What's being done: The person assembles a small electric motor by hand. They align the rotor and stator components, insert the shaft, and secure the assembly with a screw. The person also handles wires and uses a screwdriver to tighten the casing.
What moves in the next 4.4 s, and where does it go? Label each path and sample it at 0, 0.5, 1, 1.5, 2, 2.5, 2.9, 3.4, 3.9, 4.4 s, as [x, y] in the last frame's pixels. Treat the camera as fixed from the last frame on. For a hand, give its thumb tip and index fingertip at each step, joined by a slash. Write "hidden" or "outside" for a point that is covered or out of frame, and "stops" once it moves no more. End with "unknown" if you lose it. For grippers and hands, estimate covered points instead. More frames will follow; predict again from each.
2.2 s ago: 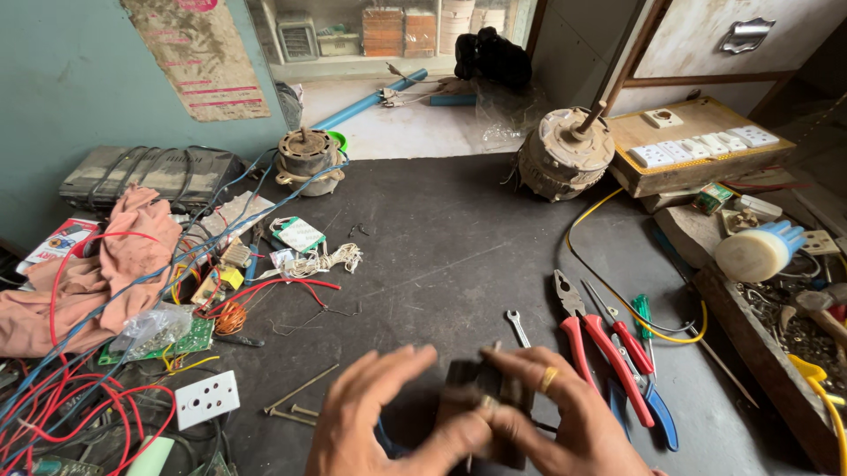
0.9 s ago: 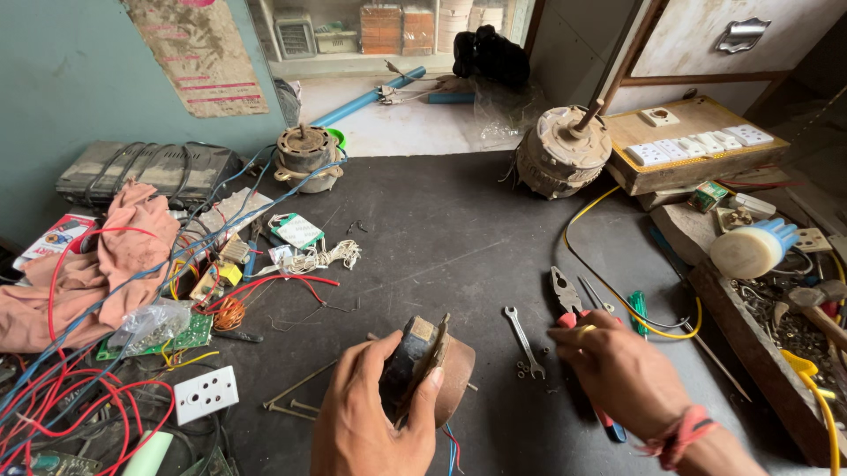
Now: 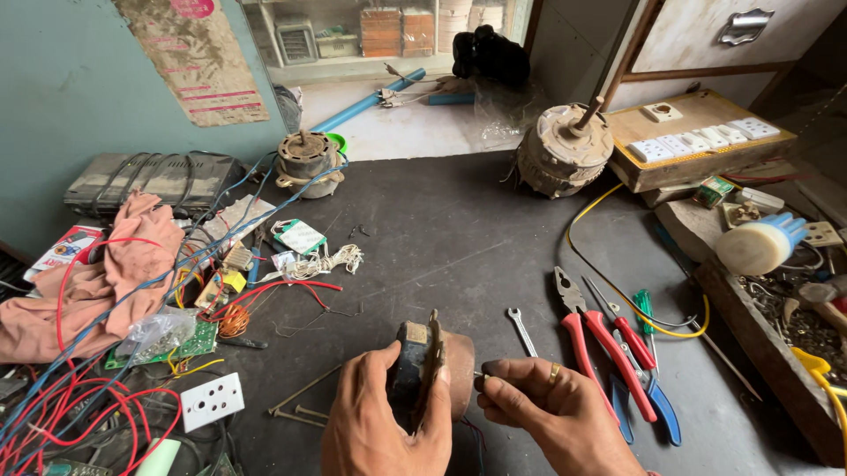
left hand: [443, 377]/[395, 338] [450, 377]/[398, 342] [447, 377]/[398, 339] [451, 378]/[400, 343] [450, 377]/[401, 340] [453, 379]/[405, 343] [450, 382]/[403, 346] [457, 379]/[409, 343] [458, 384]/[410, 346] [456, 388]/[411, 351]
right hand: [498, 379]/[492, 379] [497, 375]/[490, 378] [496, 368]/[490, 387] [494, 347]/[493, 391] [532, 337]/[507, 400] [540, 329]/[507, 407] [561, 327]/[505, 406] [544, 318]/[499, 405] [548, 325]/[519, 409] [536, 316]/[504, 398]

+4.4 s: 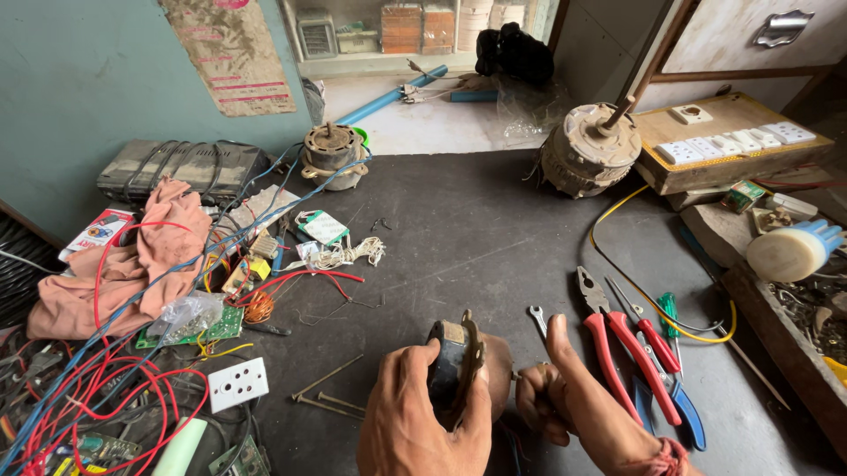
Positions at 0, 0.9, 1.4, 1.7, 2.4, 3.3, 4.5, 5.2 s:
small electric motor with black casing: [451, 369] [451, 367] [450, 368] [457, 370] [451, 361] [451, 364] [450, 358] [458, 351]
left hand: [479, 378]/[433, 340] [480, 375]/[432, 341] [482, 373]/[434, 340] [441, 352]/[414, 340] [406, 345]/[408, 341] [410, 336]/[408, 346] [486, 340]/[421, 321] [493, 334]/[440, 322]
right hand: [560, 310]/[525, 391] [521, 353]/[518, 390] [523, 351]/[526, 393] [506, 377]/[513, 336] [495, 371]/[497, 319] [490, 384]/[496, 321] [511, 370]/[506, 334] [530, 353]/[517, 359]

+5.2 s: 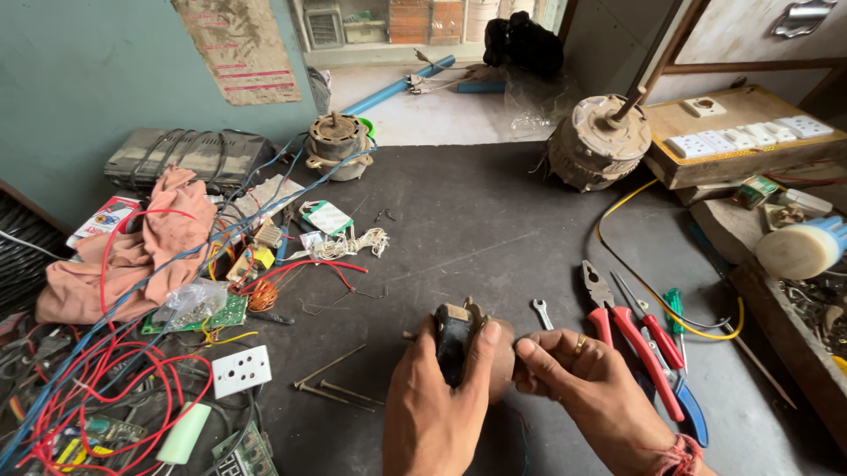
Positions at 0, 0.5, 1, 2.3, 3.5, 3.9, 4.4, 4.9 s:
right hand: [529, 347]/[516, 353] [529, 349]/[521, 345] [531, 350]/[522, 345] [535, 347]/[527, 338] [543, 345]/[530, 333] [537, 351]/[525, 340] [536, 358]/[529, 344] [531, 351]/[519, 346]

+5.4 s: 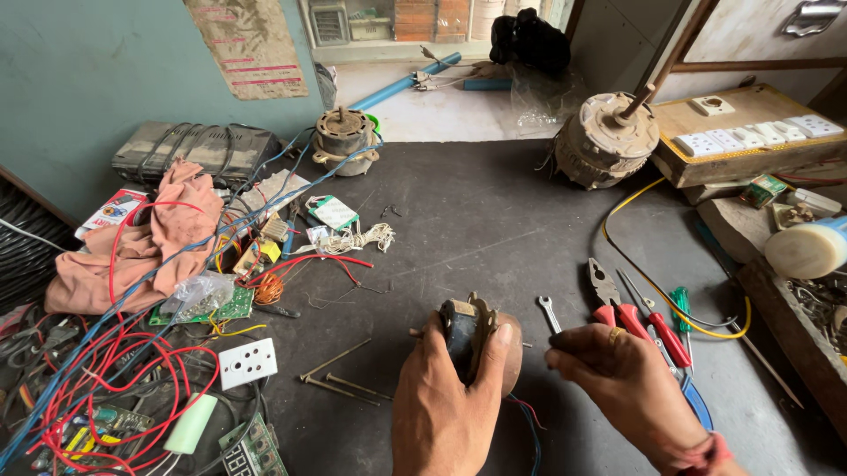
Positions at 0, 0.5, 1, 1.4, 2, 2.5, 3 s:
small electric motor with black casing: [463, 338] [465, 349] [463, 350] [463, 355] [467, 371] [466, 371] [474, 370]
rusty brown motor end cover: [508, 350] [503, 359] [505, 356] [505, 364] [505, 376] [610, 357] [722, 284]
long thin metal bolt: [525, 345] [529, 351] [402, 313] [409, 316] [409, 316] hidden hidden
left hand: [504, 335]/[441, 315] [456, 338]/[442, 312] [359, 297]/[375, 314] [399, 296]/[344, 283] [506, 466]/[488, 306] [481, 425]/[466, 307] [485, 419]/[468, 305]
right hand: [556, 355]/[551, 343] [540, 357]/[532, 353] [490, 385]/[515, 308] [482, 412]/[502, 315] [499, 431]/[504, 325] [608, 393]/[598, 305] [730, 280]/[736, 267]

